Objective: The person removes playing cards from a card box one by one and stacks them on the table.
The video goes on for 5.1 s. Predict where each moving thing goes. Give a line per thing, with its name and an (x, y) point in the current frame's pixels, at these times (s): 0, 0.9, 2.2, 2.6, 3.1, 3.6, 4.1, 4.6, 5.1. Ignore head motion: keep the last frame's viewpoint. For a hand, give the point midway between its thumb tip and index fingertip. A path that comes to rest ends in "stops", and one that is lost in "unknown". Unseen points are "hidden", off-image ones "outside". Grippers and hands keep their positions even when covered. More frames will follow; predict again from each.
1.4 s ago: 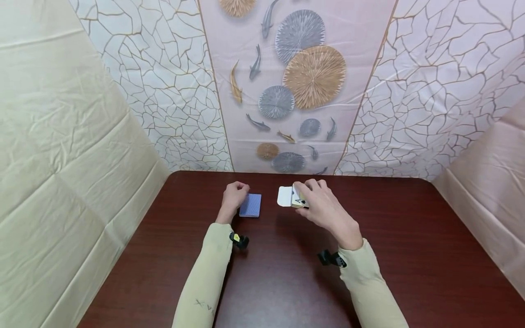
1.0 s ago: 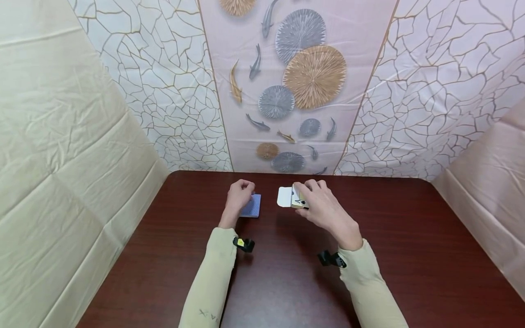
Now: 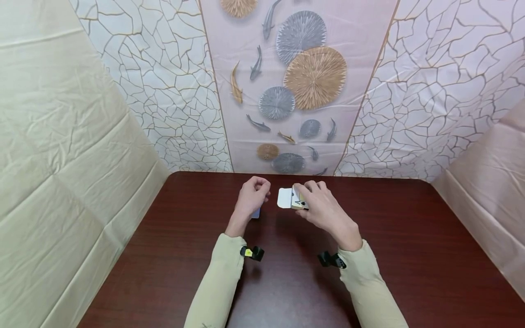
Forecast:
left hand: (274, 184) (289, 191) (292, 200) (291, 202) (290, 200) (289, 197) (287, 196) (281, 194) (278, 191)

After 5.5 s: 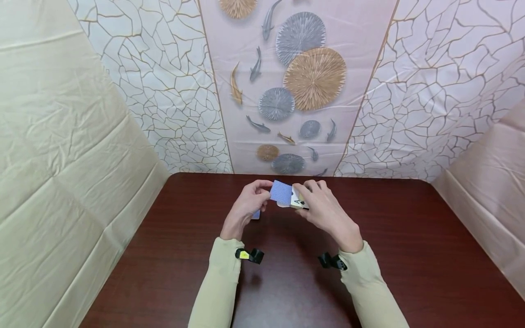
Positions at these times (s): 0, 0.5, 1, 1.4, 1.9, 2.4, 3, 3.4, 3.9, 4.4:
blue-backed playing card: (281, 193) (278, 192) (276, 192) (276, 192) (270, 191) (262, 196) (257, 198) (256, 201) (251, 206) (250, 206)
left hand: (276, 190) (273, 187) (269, 184) (269, 182) (265, 177) (261, 181) (256, 184) (255, 186) (252, 189) (251, 192)

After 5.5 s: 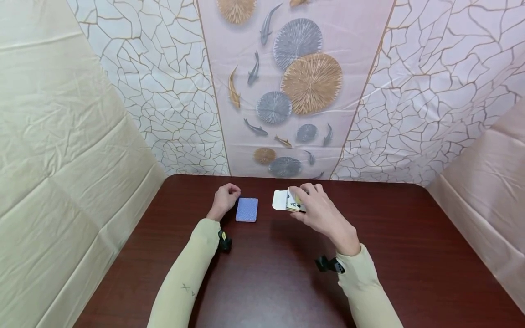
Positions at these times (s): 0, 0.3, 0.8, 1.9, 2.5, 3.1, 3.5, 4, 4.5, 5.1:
left hand: (246, 191) (246, 185) (251, 180) (271, 184) (282, 189) (288, 196) (288, 198) (288, 202) (286, 206) (285, 207)

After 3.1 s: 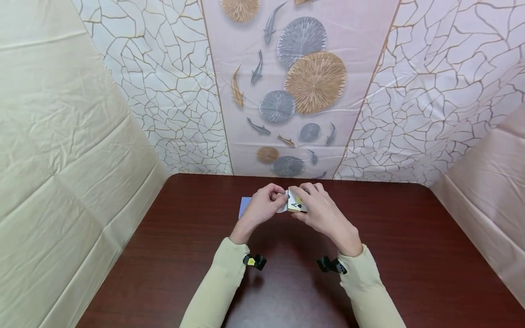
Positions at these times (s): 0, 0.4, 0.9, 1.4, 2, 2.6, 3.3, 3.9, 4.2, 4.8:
left hand: (291, 196) (291, 198) (291, 201) (290, 205) (288, 207) (289, 202) (287, 199) (283, 195) (280, 195) (277, 194)

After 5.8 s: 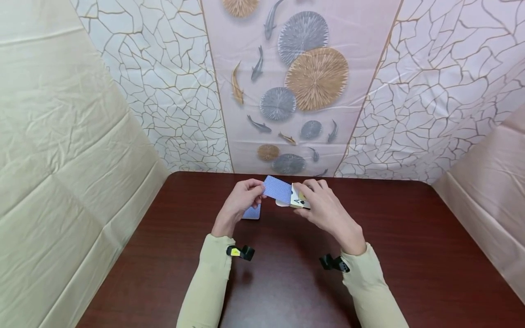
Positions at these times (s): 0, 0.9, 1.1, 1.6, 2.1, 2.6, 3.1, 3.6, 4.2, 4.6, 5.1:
blue-backed playing card: (277, 190) (277, 192) (275, 192) (265, 195) (264, 198) (256, 199) (253, 202) (252, 204) stops
left hand: (271, 187) (268, 184) (265, 184) (259, 184) (258, 183) (255, 184) (251, 189) (251, 190) (250, 191) stops

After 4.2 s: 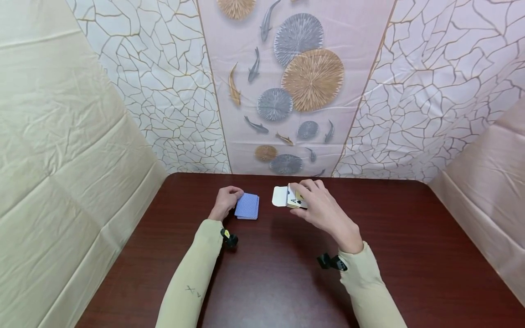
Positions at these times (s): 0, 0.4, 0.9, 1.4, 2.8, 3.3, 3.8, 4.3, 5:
left hand: (248, 191) (249, 192) (250, 194) (250, 194) (265, 181) (278, 190) (284, 197) (286, 199) (285, 205)

